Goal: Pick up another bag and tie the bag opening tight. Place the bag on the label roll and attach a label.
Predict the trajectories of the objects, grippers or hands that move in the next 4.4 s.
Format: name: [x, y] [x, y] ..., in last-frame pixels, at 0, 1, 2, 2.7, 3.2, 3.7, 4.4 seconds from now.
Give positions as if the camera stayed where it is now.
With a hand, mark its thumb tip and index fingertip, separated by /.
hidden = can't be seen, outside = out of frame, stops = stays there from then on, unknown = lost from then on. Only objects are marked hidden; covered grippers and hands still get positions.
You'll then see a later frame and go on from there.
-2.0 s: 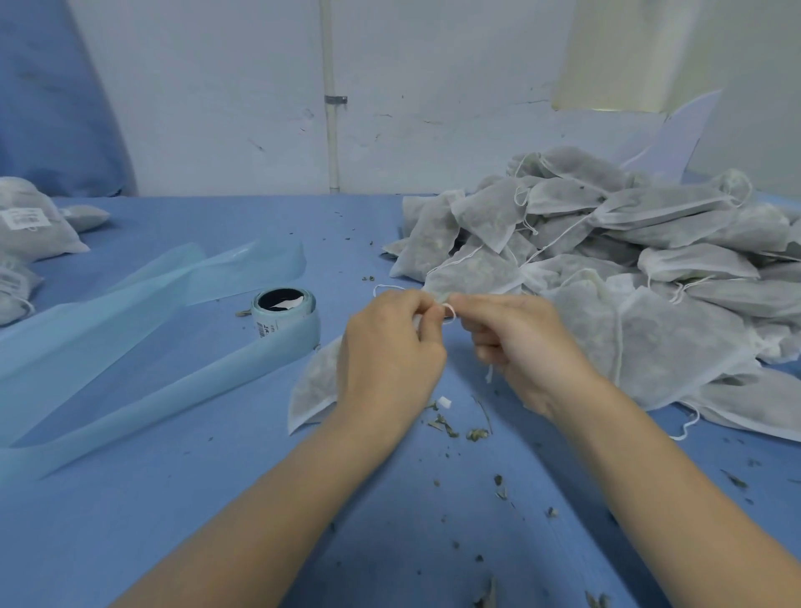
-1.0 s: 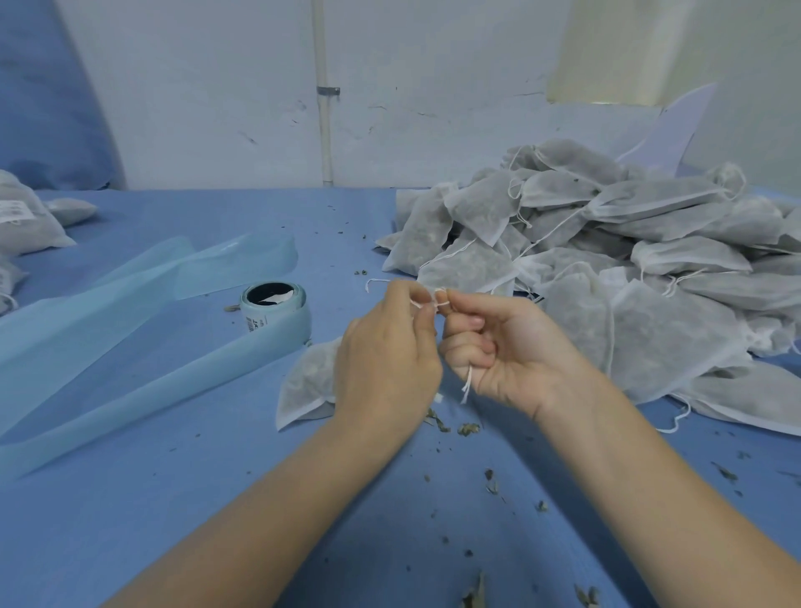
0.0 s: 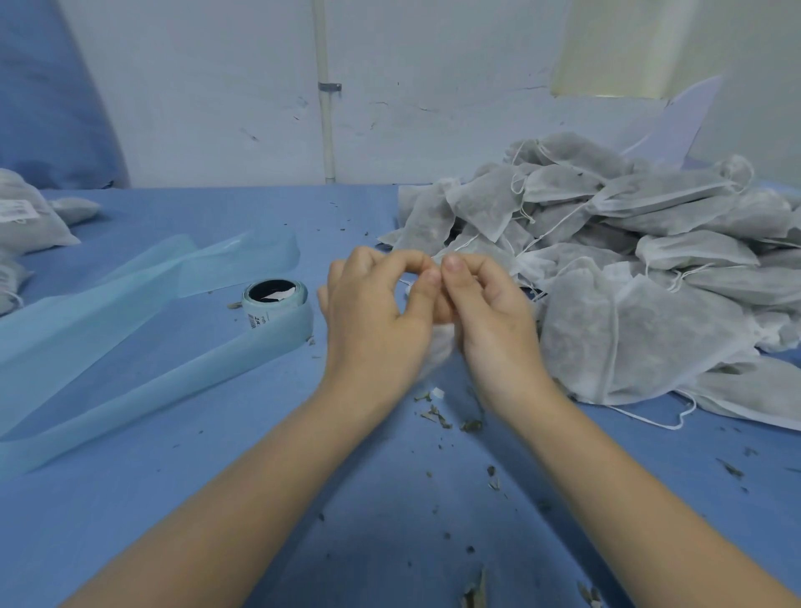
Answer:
white mesh drawstring bag: [436, 345] [441, 318] [270, 237] [239, 237] [261, 261] [266, 261] [270, 262]
label roll with blue backing strip: [275, 305] [275, 305] [275, 305] [263, 303] [269, 320] [267, 321] [259, 304]
white barcode label: hidden hidden hidden hidden [291, 331] [290, 325] [275, 361]
left hand: [435, 259]/[446, 263] [431, 282]/[439, 311] [248, 224]/[253, 233] [208, 218]/[200, 230] [228, 241]/[213, 262] [236, 239]/[221, 260] [240, 238]/[223, 266]
right hand: [441, 258]/[432, 274] [452, 259]/[453, 261] [345, 308]/[341, 269] [240, 333]/[284, 289] [282, 352]/[297, 298] [287, 326]/[296, 321] [274, 370]/[280, 358]

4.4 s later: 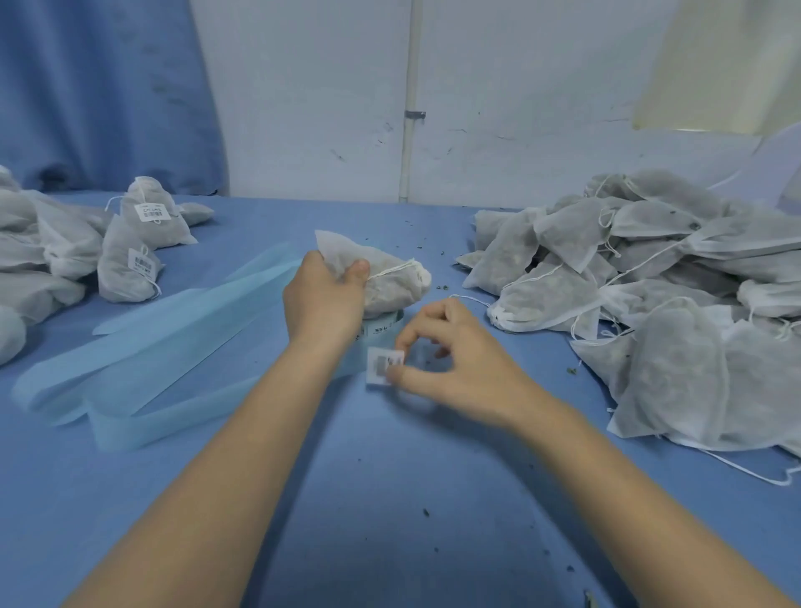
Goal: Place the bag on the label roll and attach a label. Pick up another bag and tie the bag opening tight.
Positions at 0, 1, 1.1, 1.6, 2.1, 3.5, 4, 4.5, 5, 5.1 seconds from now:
white mesh drawstring bag: [378, 276] [461, 285] [462, 282] [439, 205] hidden hidden hidden hidden hidden hidden
white mesh drawstring bag: [548, 298] [548, 298] [548, 298] [548, 298] [548, 298] [565, 312] [548, 336] [434, 347] [438, 355] [437, 358]
white barcode label: [384, 366] [476, 307] [478, 304] [441, 198] hidden hidden hidden hidden hidden hidden
left hand: [355, 253]/[339, 276] [484, 322]/[469, 280] [484, 319]/[470, 278] [410, 207]/[412, 231] [439, 245]/[477, 265] [564, 324]/[560, 274] [567, 336]/[551, 278] [547, 314]/[552, 332] [560, 303]/[555, 308] [553, 296]/[546, 299]
right hand: [382, 374]/[391, 364] [476, 272]/[474, 286] [481, 267]/[481, 279] [437, 224]/[470, 216] [423, 257]/[401, 235] [579, 283]/[548, 314] [551, 304]/[539, 342] [563, 290]/[566, 342] [593, 309]/[570, 287] [573, 306]/[547, 274]

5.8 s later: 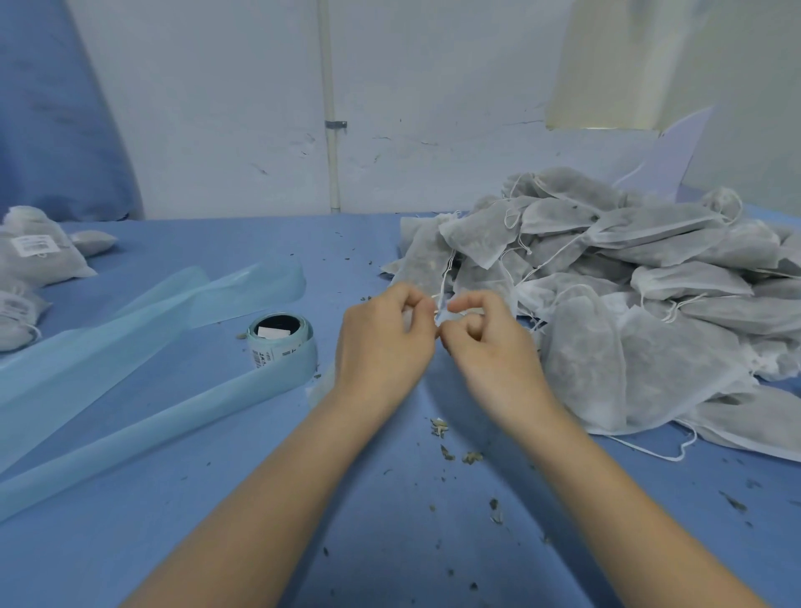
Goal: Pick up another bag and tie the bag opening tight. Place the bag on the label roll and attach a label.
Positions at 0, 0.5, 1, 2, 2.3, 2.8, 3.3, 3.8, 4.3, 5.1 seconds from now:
white mesh drawstring bag: [323, 385] [316, 381] [324, 395] [329, 404] [335, 402] [444, 425] [453, 381] [446, 341] [415, 313] [262, 279]
left hand: [424, 297]/[431, 311] [453, 313]/[456, 333] [432, 304]/[432, 320] [430, 309]/[432, 307] [437, 295]/[440, 299] [415, 279]/[422, 285] [436, 280]/[417, 293] [445, 311]/[448, 327] [425, 292]/[431, 302] [262, 261]/[263, 269]
right hand: [447, 323]/[440, 308] [443, 317]/[437, 330] [449, 311]/[445, 325] [448, 306]/[443, 315] [445, 301]/[438, 308] [436, 286]/[448, 305] [484, 272]/[485, 275] [457, 293]/[456, 294] [424, 309]/[423, 297] [274, 364]/[282, 327]

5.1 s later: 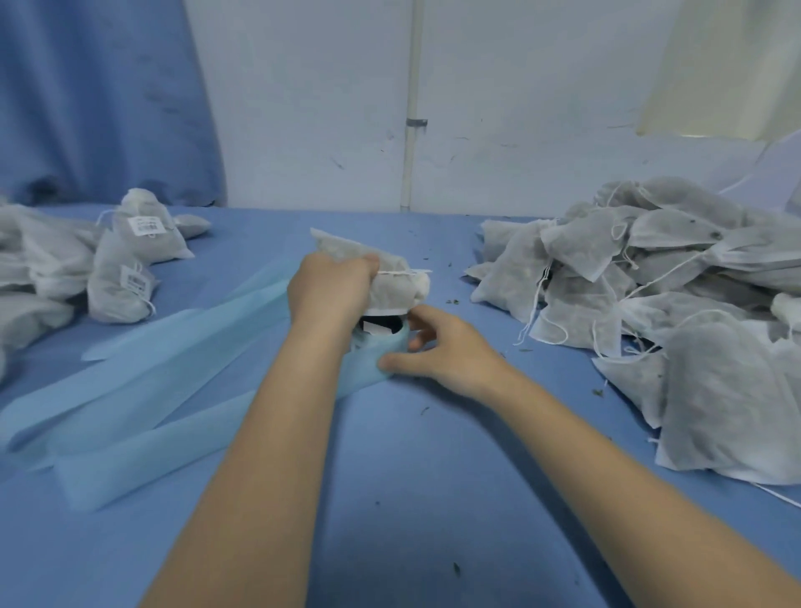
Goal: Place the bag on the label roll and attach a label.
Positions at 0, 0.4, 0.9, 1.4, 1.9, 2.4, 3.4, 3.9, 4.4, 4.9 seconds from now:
white mesh drawstring bag: [382, 276] [393, 280] [392, 283] [394, 284] [392, 283] [443, 246] [507, 282] [481, 264] hidden hidden
white barcode label: hidden hidden hidden [399, 358] [397, 361] [470, 304] [537, 294] [478, 248] hidden hidden
left hand: [384, 257]/[372, 265] [374, 261]/[364, 268] [375, 262]/[364, 268] [376, 264]/[368, 269] [373, 265]/[363, 271] [453, 238]/[431, 239] [538, 317]/[526, 279] [448, 215]/[450, 243] [443, 220]/[425, 221] [537, 335]/[523, 320]
right hand: [376, 361]/[381, 324] [351, 357]/[373, 333] [404, 366]/[398, 335] [395, 352]/[409, 351] [382, 357]/[405, 354] [473, 288]/[473, 301] [545, 249]/[543, 259] [491, 256]/[530, 252] [420, 189]/[375, 217] [572, 304]/[560, 311]

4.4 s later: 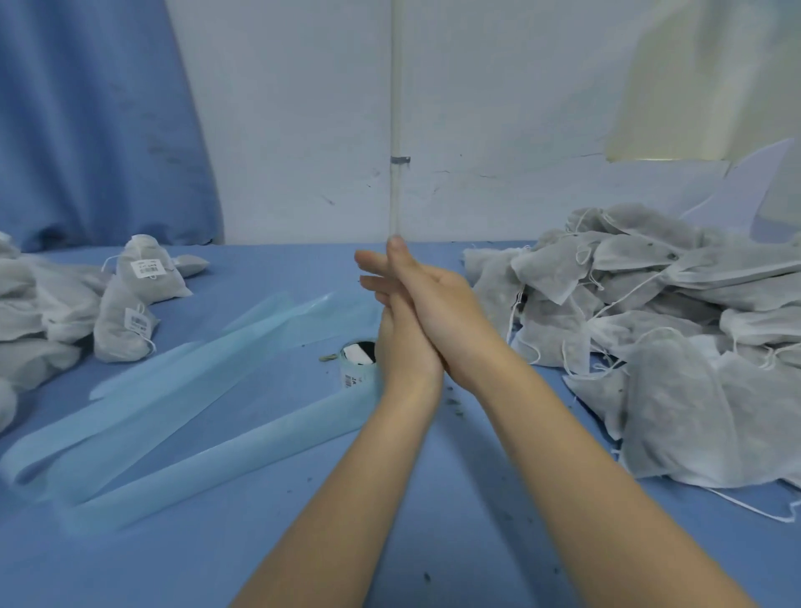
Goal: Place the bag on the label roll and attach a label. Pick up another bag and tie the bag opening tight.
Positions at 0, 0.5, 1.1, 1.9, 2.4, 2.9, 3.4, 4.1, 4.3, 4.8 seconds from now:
white mesh drawstring bag: [554, 333] [554, 333] [554, 333] [494, 404] [451, 457] [409, 420] [401, 425] [396, 430] [446, 462] [387, 417]
left hand: [409, 260]/[398, 258] [511, 356]/[498, 342] [531, 343]/[540, 355] [466, 378]/[481, 360] [519, 381]/[519, 341] [535, 380]/[529, 397] [501, 351]/[506, 356] [492, 338]/[500, 353] [482, 335]/[500, 353] [513, 355]/[522, 368]
right hand: [385, 237]/[348, 261] [535, 328]/[520, 335] [566, 332]/[543, 331] [534, 343]/[531, 378] [541, 323]/[528, 367] [528, 337]/[542, 377] [541, 356]/[540, 354] [501, 362]/[485, 341] [501, 358]/[510, 356] [508, 356]/[513, 382]

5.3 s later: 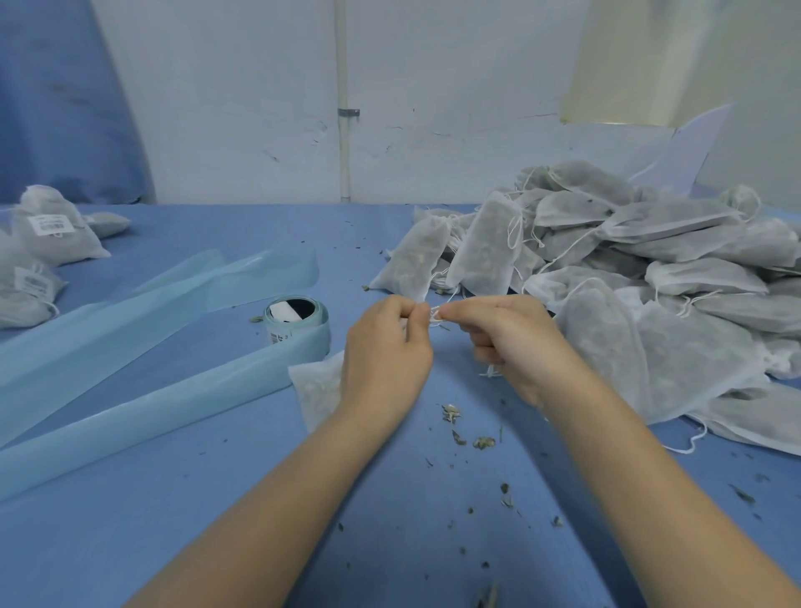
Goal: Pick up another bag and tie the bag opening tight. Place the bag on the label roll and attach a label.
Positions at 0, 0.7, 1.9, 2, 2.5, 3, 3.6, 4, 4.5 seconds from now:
white mesh drawstring bag: [320, 387] [320, 390] [429, 412] [431, 409] [459, 340] [422, 329] [300, 252] [289, 272] [299, 275]
label roll with blue backing strip: [295, 325] [295, 325] [295, 325] [295, 325] [295, 325] [295, 325] [295, 325] [278, 329] [289, 328]
left hand: [420, 300]/[427, 318] [442, 300]/[444, 294] [384, 275]/[391, 281] [390, 275]/[396, 282] [439, 313]/[451, 321] [419, 301]/[427, 314] [258, 223]/[266, 244] [257, 244]/[264, 257] [253, 243]/[255, 262]
right hand: [437, 314]/[440, 326] [444, 302]/[448, 309] [422, 292]/[426, 302] [422, 290]/[425, 294] [506, 268]/[505, 271] [423, 309]/[427, 309] [351, 321]/[345, 285] [292, 343]/[304, 301] [265, 341]/[317, 308]

